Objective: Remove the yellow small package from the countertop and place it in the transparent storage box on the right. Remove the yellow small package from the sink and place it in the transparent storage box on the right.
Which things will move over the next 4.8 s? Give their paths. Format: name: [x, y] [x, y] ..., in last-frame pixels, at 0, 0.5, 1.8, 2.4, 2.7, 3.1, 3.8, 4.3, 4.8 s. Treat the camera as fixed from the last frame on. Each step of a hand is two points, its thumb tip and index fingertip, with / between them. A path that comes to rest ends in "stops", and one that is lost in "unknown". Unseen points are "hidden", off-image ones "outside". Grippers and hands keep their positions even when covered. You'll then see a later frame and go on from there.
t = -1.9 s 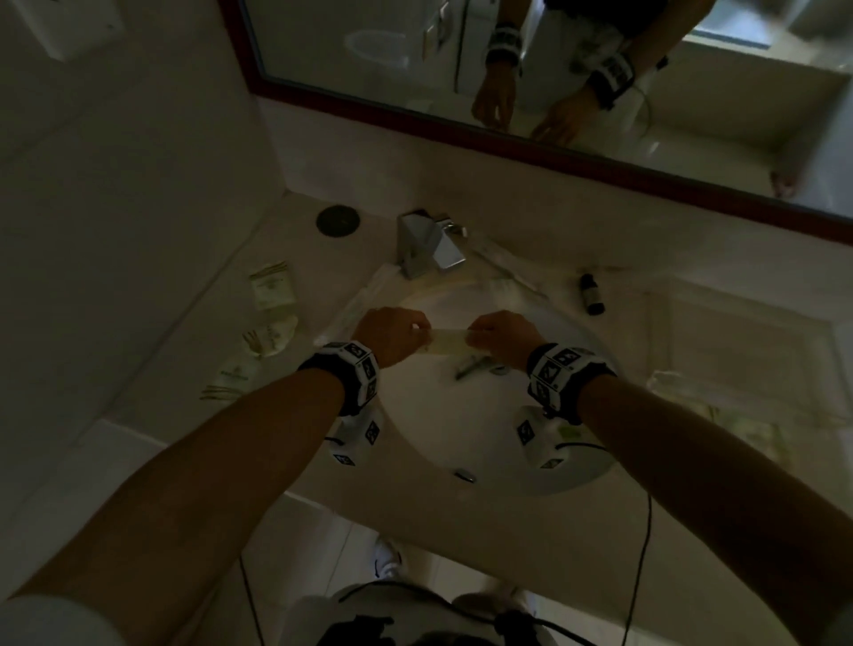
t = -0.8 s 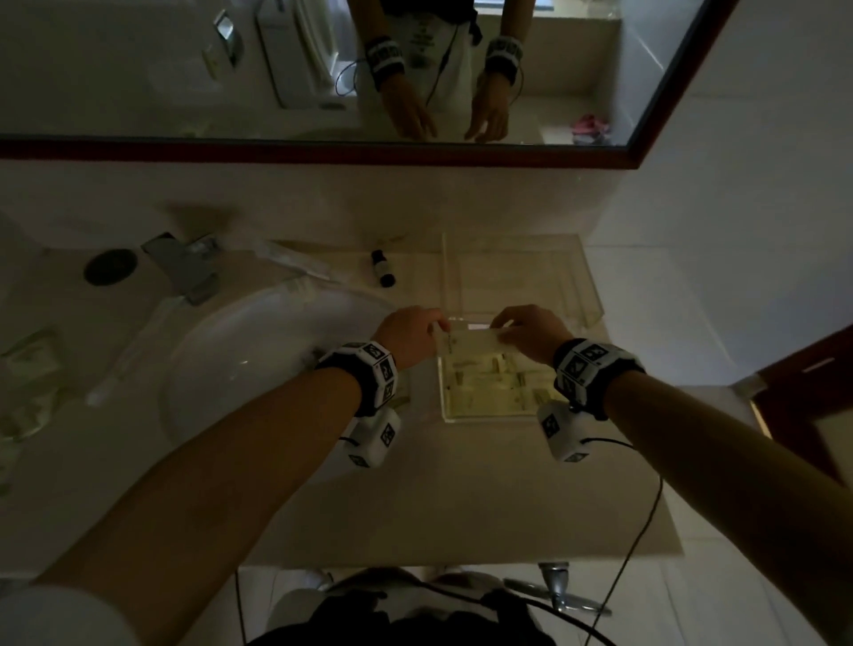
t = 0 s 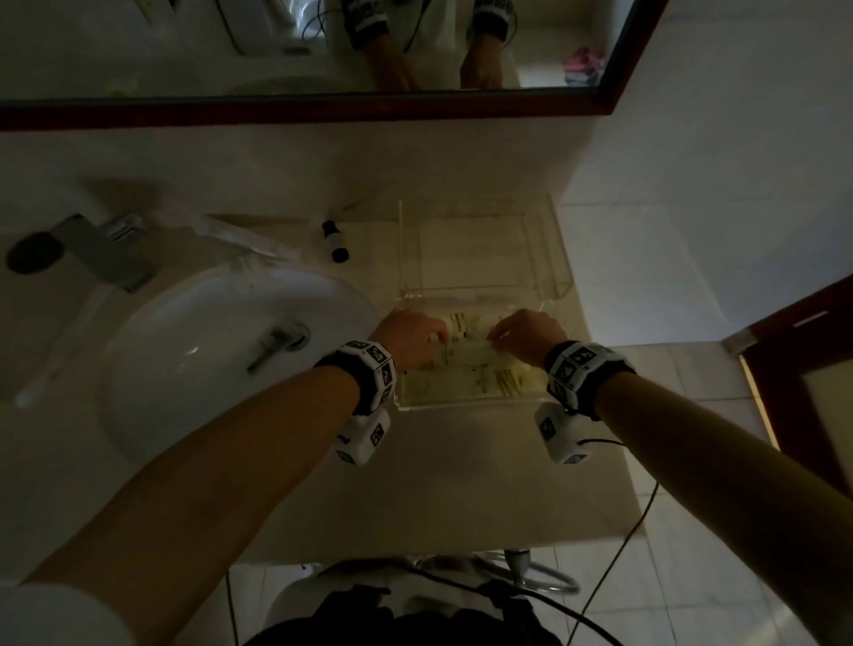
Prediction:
small yellow packet: hidden hidden [333, 369] [352, 379] [337, 399] [324, 400] [266, 360] [259, 351] [327, 335]
left hand: [424, 341]/[444, 341] [436, 358]/[446, 342] [266, 340]/[262, 322] [250, 350]/[246, 329] [250, 353]/[245, 331] [254, 362]/[252, 341] [243, 360]/[248, 356] [250, 353]/[250, 356] [310, 318]/[313, 327]
right hand: [495, 340]/[489, 341] [492, 352]/[494, 343] [303, 349]/[323, 320] [334, 378]/[347, 350] [341, 384]/[353, 346] [328, 377]/[339, 368] [280, 349]/[289, 349] [260, 337]/[264, 337] [329, 314]/[333, 317]

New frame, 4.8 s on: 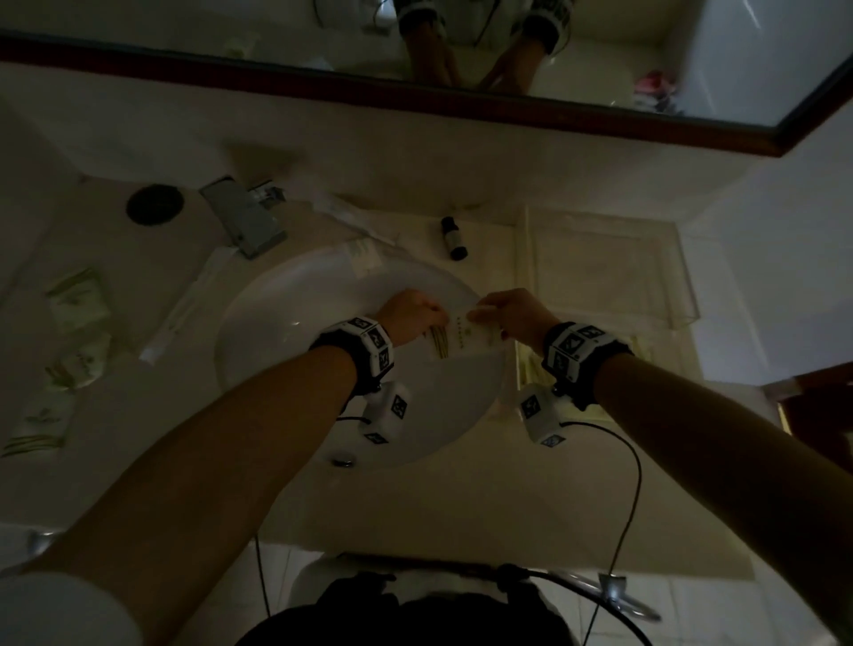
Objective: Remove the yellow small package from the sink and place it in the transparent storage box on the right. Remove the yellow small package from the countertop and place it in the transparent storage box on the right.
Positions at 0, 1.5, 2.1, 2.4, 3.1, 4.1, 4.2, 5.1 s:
small yellow packet: [464, 336] [574, 369] [574, 390] [571, 391] [555, 393] hidden hidden hidden
left hand: [447, 315]/[443, 324] [547, 368]/[557, 352] [539, 394]/[556, 370] [525, 398]/[554, 373] [534, 376]/[540, 340] [257, 328]/[235, 292] [232, 332]/[208, 296] [92, 383]/[71, 348]
right hand: [469, 315]/[469, 318] [589, 370]/[607, 375] [587, 395]/[596, 371] [577, 399]/[585, 372] [555, 374]/[563, 338] [284, 316]/[296, 278] [262, 321]/[273, 283] [109, 345]/[114, 310]

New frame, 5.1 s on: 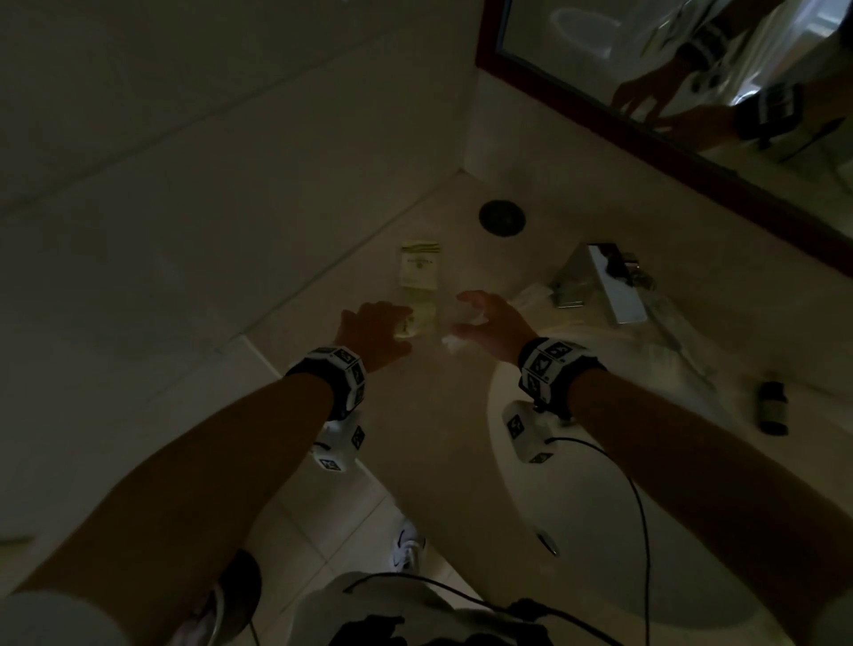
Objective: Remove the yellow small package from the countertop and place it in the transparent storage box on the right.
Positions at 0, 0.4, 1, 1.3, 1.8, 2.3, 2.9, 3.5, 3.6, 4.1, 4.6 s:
small yellow packet: [416, 321] [415, 316] [446, 304] [453, 314] [436, 317] [436, 338] [453, 344] [525, 377] [542, 389] [637, 449] [755, 525]
small yellow packet: [369, 352] [369, 352] [369, 352] [369, 352] [369, 352] [370, 340] [400, 334] [492, 371] [515, 381] [629, 444] [784, 526]
left hand: [410, 342]/[407, 304] [401, 317]/[409, 308] [434, 305]/[436, 293] [439, 306]/[428, 312] [408, 311]/[403, 309] [371, 338]/[353, 315] [408, 324]/[395, 311] [508, 366]/[501, 341] [527, 378]/[524, 356] [628, 446]/[628, 414] [761, 513]/[748, 495]
right hand: [448, 326]/[457, 297] [443, 323]/[446, 294] [445, 296]/[454, 298] [459, 308]/[461, 310] [447, 312]/[451, 316] [450, 332]/[453, 336] [469, 338]/[470, 337] [534, 371]/[541, 357] [546, 381]/[556, 369] [651, 446]/[660, 430] [807, 521]/[798, 518]

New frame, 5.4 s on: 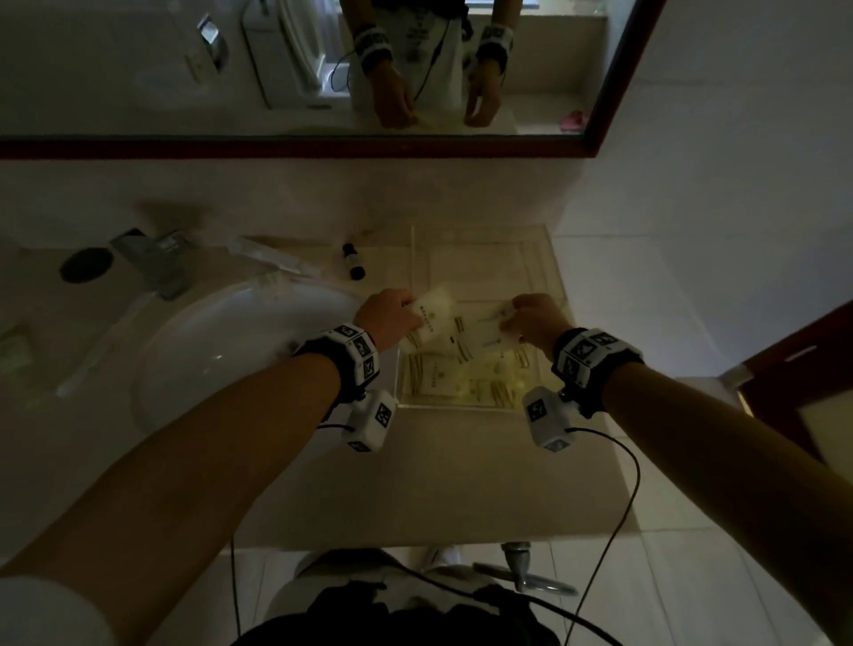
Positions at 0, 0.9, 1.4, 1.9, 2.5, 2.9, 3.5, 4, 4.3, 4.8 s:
small yellow packet: [485, 338] [496, 389] [496, 389] [496, 389] [496, 389] [496, 389] [496, 389] [496, 389] [496, 389] hidden
small yellow packet: [433, 317] [453, 320] [469, 331] [449, 336] [448, 343] [450, 342] [448, 344] [451, 343] [445, 338] hidden
left hand: [422, 321]/[417, 319] [442, 321]/[439, 319] [452, 321]/[456, 318] [426, 327]/[437, 326] [421, 373]/[441, 336] [425, 371]/[441, 334] [430, 376]/[443, 340] [440, 376]/[444, 336] [437, 354]/[432, 314] [350, 335]/[340, 303]
right hand: [506, 324]/[507, 314] [516, 364]/[522, 363] [488, 337]/[486, 340] [460, 337]/[472, 340] [455, 347]/[475, 352] [452, 351]/[472, 355] [465, 340]/[468, 347] [475, 347]/[473, 342] [455, 335]/[459, 314] [367, 331]/[373, 294]

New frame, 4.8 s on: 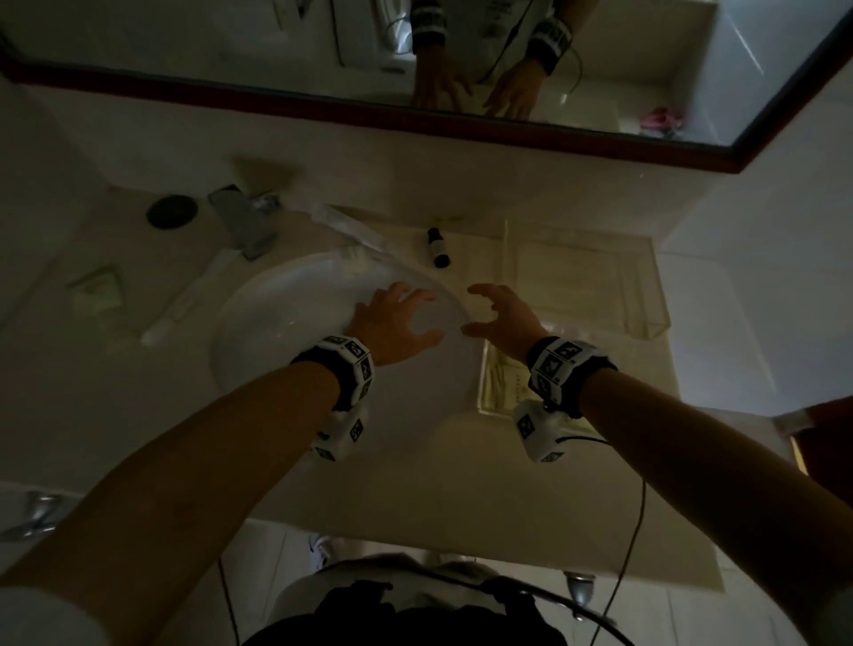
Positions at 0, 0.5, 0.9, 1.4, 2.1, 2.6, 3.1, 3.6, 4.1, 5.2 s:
small yellow packet: [97, 292] [97, 292] [97, 292] [97, 292] [96, 280] [92, 286] [142, 298] [178, 319] [190, 316] [342, 318]
left hand: [442, 331]/[432, 295] [307, 308]/[299, 271] [218, 303]/[207, 266] [140, 305]/[118, 270] [122, 303]/[107, 280] [104, 303]/[101, 301] [141, 304]/[139, 307] [145, 310]/[147, 289] [170, 309]/[156, 319] [329, 314]/[331, 310]
right hand: [459, 329]/[468, 290] [336, 311]/[344, 273] [242, 309]/[253, 268] [181, 307]/[192, 266] [162, 288]/[180, 251] [160, 291]/[183, 261] [164, 296]/[177, 304] [185, 306]/[179, 302] [187, 313]/[203, 301] [357, 304]/[360, 314]

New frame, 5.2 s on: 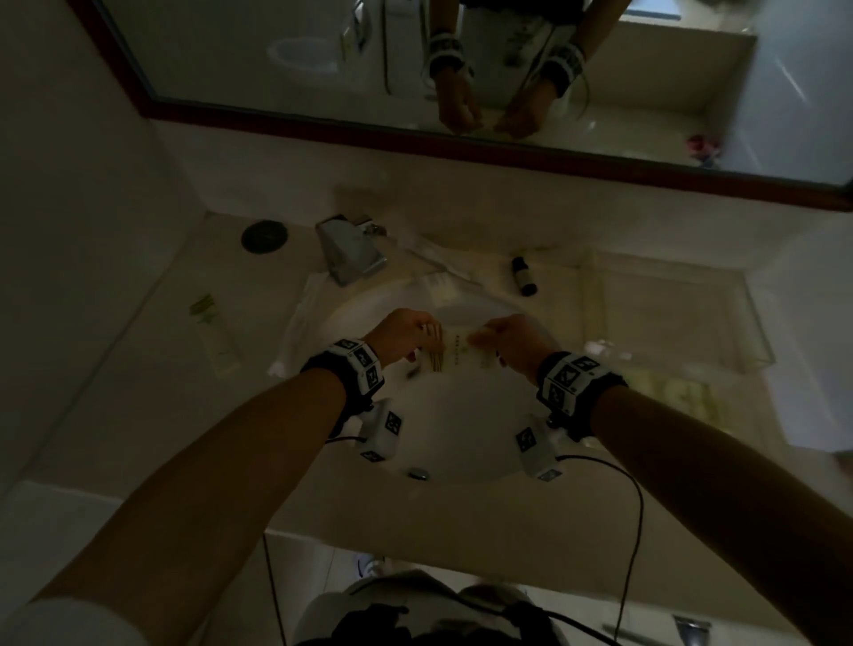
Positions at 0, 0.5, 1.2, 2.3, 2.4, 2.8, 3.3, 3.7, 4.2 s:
small yellow packet: [453, 348] [580, 356] [701, 378] [700, 400] [698, 399] [693, 402] [693, 403] [680, 397] hidden
left hand: [439, 344]/[439, 340] [557, 357]/[560, 346] [664, 376]/[661, 349] [682, 422]/[666, 395] [681, 423]/[663, 394] [669, 426]/[655, 386] [670, 433]/[659, 386] [644, 389]/[627, 349] [529, 346]/[510, 306]
right hand: [471, 335]/[472, 344] [592, 355]/[592, 352] [714, 381]/[718, 383] [718, 399]/[722, 382] [706, 410]/[707, 384] [689, 439]/[683, 386] [686, 426]/[685, 383] [659, 392]/[660, 354] [560, 340]/[569, 307]

